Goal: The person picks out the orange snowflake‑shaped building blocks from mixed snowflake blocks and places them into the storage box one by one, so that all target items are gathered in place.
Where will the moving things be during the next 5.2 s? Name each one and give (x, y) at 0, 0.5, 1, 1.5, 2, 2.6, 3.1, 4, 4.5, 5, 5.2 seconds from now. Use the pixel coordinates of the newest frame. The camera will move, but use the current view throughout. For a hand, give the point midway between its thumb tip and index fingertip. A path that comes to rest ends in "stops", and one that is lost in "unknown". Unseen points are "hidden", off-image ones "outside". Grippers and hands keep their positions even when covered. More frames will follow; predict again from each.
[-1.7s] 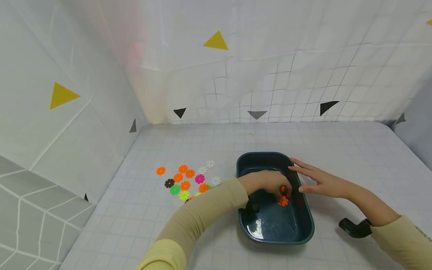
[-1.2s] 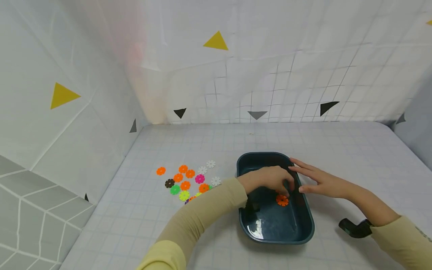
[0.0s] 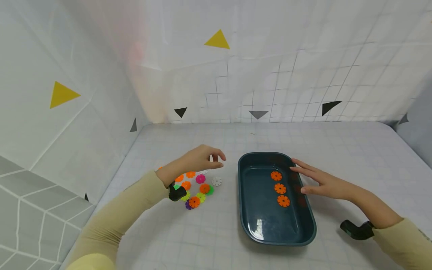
orange snowflake block: (205, 188) (205, 188) (205, 188) (204, 188) (208, 184) (218, 177) (228, 177) (263, 176) (277, 181) (290, 184) (292, 186)
left hand: (228, 164) (215, 181) (210, 190) (208, 190) (212, 184) (222, 177) (232, 177) (267, 175) (281, 179) (294, 182) (295, 185)

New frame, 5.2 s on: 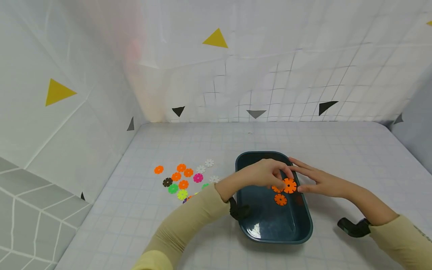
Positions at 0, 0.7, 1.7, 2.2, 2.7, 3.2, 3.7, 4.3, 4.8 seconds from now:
orange snowflake block: (289, 185) (286, 197) (282, 212) stops
left hand: (293, 184) (290, 194) (287, 208) (287, 210) (287, 209) (289, 209) (291, 204) (255, 165) (216, 158)

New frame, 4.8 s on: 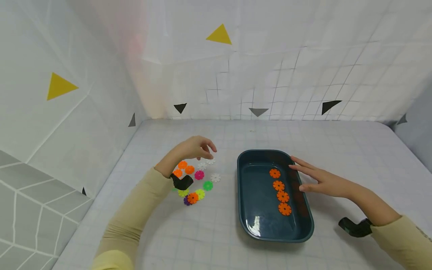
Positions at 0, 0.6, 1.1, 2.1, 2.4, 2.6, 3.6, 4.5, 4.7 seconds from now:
orange snowflake block: (185, 182) (185, 182) (185, 182) (188, 180) (195, 173) (199, 170) (222, 167) (260, 172) (267, 175)
left hand: (218, 156) (199, 171) (191, 183) (194, 178) (200, 173) (203, 170) (227, 167) (265, 172) (273, 175)

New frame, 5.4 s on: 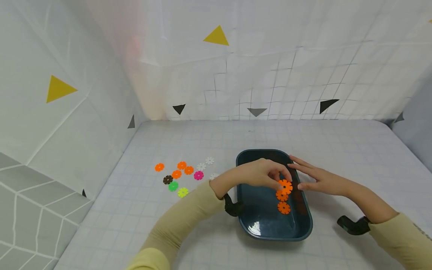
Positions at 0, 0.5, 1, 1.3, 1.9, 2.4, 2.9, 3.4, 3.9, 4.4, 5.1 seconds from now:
orange snowflake block: (286, 187) (289, 197) (288, 208) (286, 211) (285, 220) stops
left hand: (290, 186) (295, 195) (293, 205) (292, 208) (291, 217) (290, 217) (291, 220) (292, 222) (290, 224) (292, 219) (253, 169)

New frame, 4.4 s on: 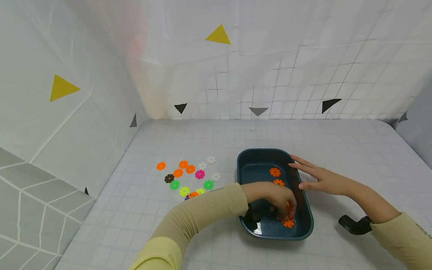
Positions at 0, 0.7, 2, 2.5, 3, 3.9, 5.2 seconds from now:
orange snowflake block: (190, 169) (190, 169) (190, 169) (190, 169) (191, 169) (204, 164) (230, 154)
left hand: (293, 219) (254, 169) (198, 168) (196, 171) (198, 171) (210, 164) (235, 155)

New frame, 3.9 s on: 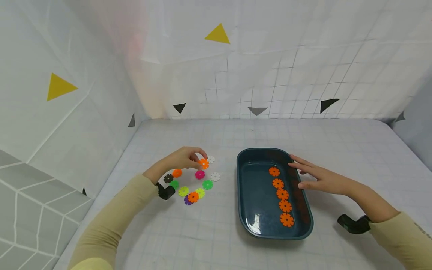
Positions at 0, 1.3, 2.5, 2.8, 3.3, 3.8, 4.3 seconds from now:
orange snowflake block: (204, 164) (230, 154) (259, 153) (264, 155) (269, 160) (267, 167) (262, 171)
left hand: (209, 164) (235, 155) (264, 153) (270, 154) (274, 159) (273, 165) (267, 169)

